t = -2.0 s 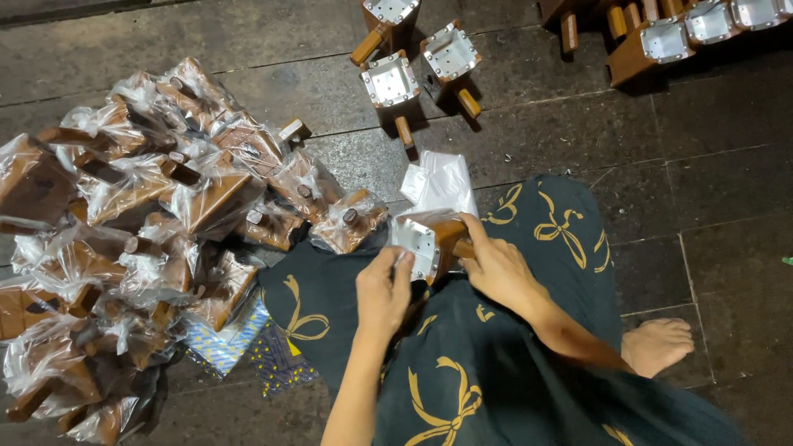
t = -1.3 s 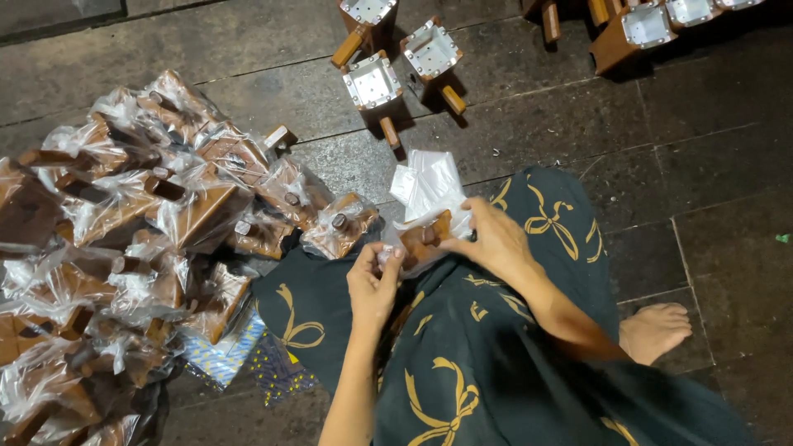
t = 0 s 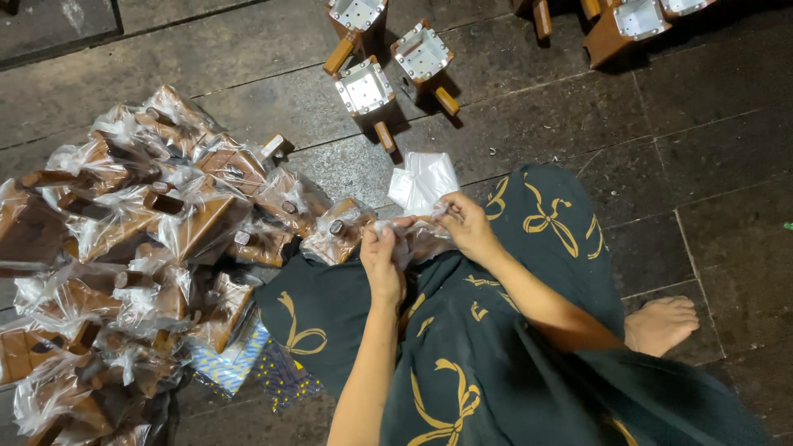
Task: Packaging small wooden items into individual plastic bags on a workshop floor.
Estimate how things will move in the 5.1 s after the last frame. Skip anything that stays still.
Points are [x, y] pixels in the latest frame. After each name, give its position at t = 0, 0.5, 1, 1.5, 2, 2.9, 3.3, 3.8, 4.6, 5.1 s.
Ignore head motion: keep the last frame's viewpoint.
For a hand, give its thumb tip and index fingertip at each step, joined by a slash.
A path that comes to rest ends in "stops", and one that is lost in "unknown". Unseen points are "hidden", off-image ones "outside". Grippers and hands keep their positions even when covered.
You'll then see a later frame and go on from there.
left hand: [386, 226]/[396, 231] [399, 228]/[392, 214] [404, 230]/[386, 207] [392, 227]/[378, 209] [393, 226]/[395, 216] [373, 251]/[375, 246] [389, 222]/[390, 222] [409, 222]/[398, 200] [396, 220]/[393, 203] [393, 224]/[397, 206]
right hand: [439, 216]/[436, 205] [409, 205]/[408, 200] [407, 206]/[399, 197] [414, 226]/[404, 225] [413, 223]/[404, 217] [446, 217]/[444, 215] [421, 205]/[420, 198] [402, 212]/[402, 209] [411, 214]/[405, 218] [408, 229]/[409, 224]

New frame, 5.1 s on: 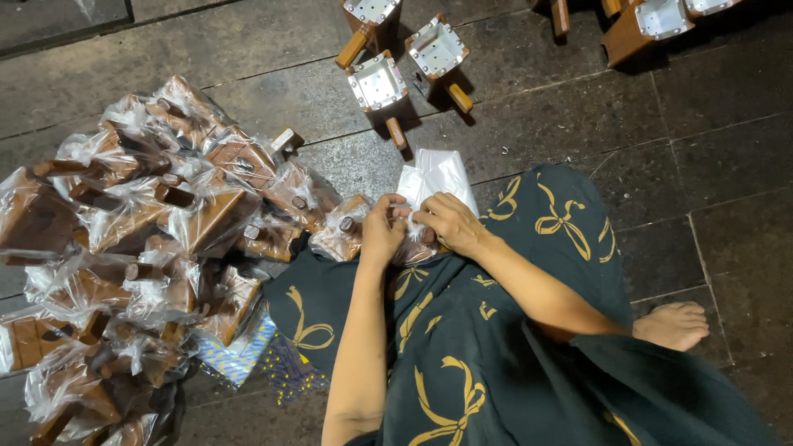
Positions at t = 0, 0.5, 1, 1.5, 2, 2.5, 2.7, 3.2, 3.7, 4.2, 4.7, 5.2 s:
wooden holder with metal top and handle: [421, 240] [425, 239] [425, 234] [291, 255] outside [33, 230] [18, 223] [16, 247] stops
clear plastic bag: [418, 238] [420, 237] [422, 230] [289, 253] outside [19, 224] [16, 218] [14, 242] stops
clear plastic bag: hidden hidden [438, 191] [438, 191] [438, 191] [437, 194] [435, 196] [434, 197] [438, 204] [412, 239] [414, 238] [424, 224]
left hand: [402, 221]/[406, 202] [399, 222]/[396, 213] [428, 247]/[428, 224] [289, 274]/[264, 268] outside [35, 232]/outside [51, 245]/[31, 247] [110, 273]/[85, 271] [365, 264]/[362, 256] [400, 236]/[398, 231] [383, 235]/[391, 248] [395, 246]/[383, 247]
right hand: [417, 226]/[418, 221] [433, 216]/[427, 217] [470, 190]/[470, 176] [468, 195]/[478, 177] [465, 193]/[472, 178] [457, 196]/[470, 180] [451, 208]/[462, 188] [457, 199]/[464, 204] [451, 202]/[452, 203] [439, 237]/[443, 237] [417, 239]/[421, 226] [408, 240]/[417, 249]

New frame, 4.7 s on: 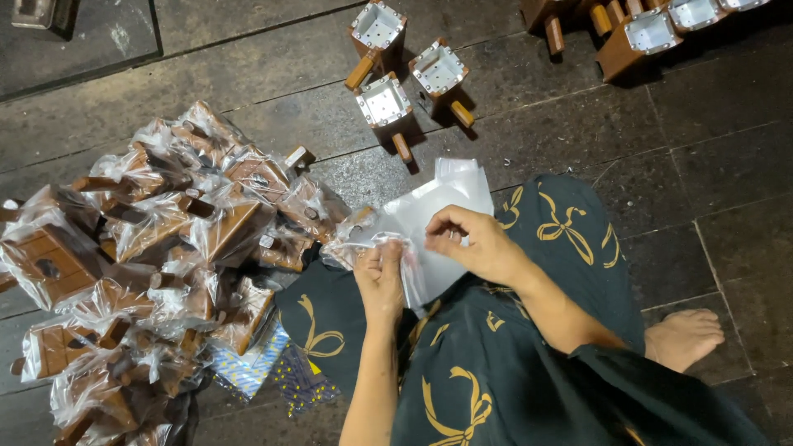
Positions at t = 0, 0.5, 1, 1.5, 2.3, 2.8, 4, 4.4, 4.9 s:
wooden holder with metal top and handle: [439, 77] [439, 77] [439, 77] [439, 77] [439, 77] [444, 86] [442, 207] [449, 206] [426, 228]
clear plastic bag: [421, 242] [431, 229] [413, 229] [419, 239] [446, 211] [441, 213] [406, 244] [383, 233] [379, 237]
left hand: [392, 241]/[399, 254] [404, 252]/[392, 254] [339, 254]/[337, 254] [372, 238]/[374, 242] [412, 256]/[406, 258] [400, 242]/[400, 241] [390, 222]/[395, 224] [369, 220]/[367, 214] [364, 241]/[368, 232]
right hand: [425, 243]/[428, 231] [416, 244]/[424, 253] [470, 219]/[474, 215] [441, 221]/[439, 227] [468, 141]/[476, 115] [457, 116]/[460, 96] [475, 244]/[463, 218] [479, 241]/[469, 217] [450, 251]/[445, 225]

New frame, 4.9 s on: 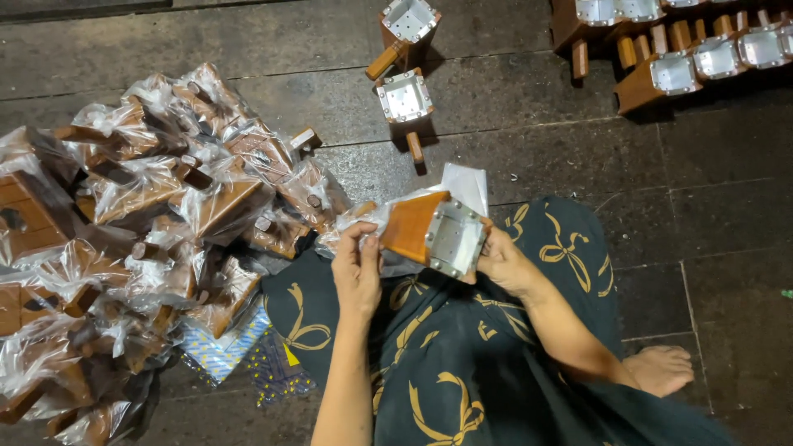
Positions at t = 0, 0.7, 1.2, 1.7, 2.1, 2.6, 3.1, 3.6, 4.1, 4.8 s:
wooden holder with metal top and handle: [436, 233] [432, 247] [441, 246] [449, 246] [455, 239] [443, 245] [453, 247] [440, 249] stops
clear plastic bag: [387, 235] [422, 239] [432, 242] [445, 243] [452, 235] [437, 241] [445, 244] [429, 242] stops
left hand: [368, 237]/[372, 228] [429, 272]/[417, 260] [417, 264]/[412, 250] [401, 264]/[397, 264] [423, 238]/[424, 247] [408, 222]/[403, 219] [436, 221]/[428, 198] [422, 229]/[409, 207] [417, 231]/[409, 213] [408, 233]/[413, 231]
right hand: [454, 258]/[452, 231] [454, 254]/[454, 236] [456, 256]/[468, 242] [509, 244]/[517, 228] [485, 204]/[472, 207] [445, 221]/[448, 212] [419, 222]/[425, 223] [436, 211]/[433, 209] [431, 230]/[425, 232] [435, 228]/[427, 224]

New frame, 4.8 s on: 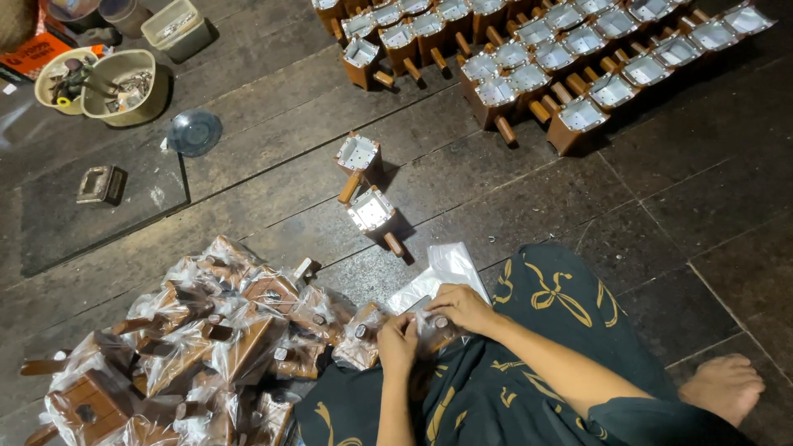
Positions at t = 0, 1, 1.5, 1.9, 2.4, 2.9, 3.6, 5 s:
wooden holder with metal top and handle: [435, 331] [439, 328] [444, 327] [444, 328] [439, 332] [436, 328] [439, 327] [133, 408]
clear plastic bag: [430, 327] [434, 322] [439, 321] [439, 322] [434, 327] [431, 325] [434, 323] [132, 402]
clear plastic bag: hidden hidden hidden hidden hidden hidden [442, 270] [453, 292]
left hand: [413, 322]/[418, 319] [399, 323]/[405, 330] [429, 315]/[429, 310] [428, 318]/[423, 308] [420, 316]/[409, 305] [416, 318]/[410, 307] [407, 322]/[402, 317] [110, 421]/[98, 416]
right hand: [434, 311]/[425, 309] [460, 301]/[456, 301] [429, 294]/[430, 290] [425, 299]/[421, 288] [435, 311]/[427, 320] [434, 311]/[421, 315] [451, 305]/[443, 303] [477, 278]/[475, 267]

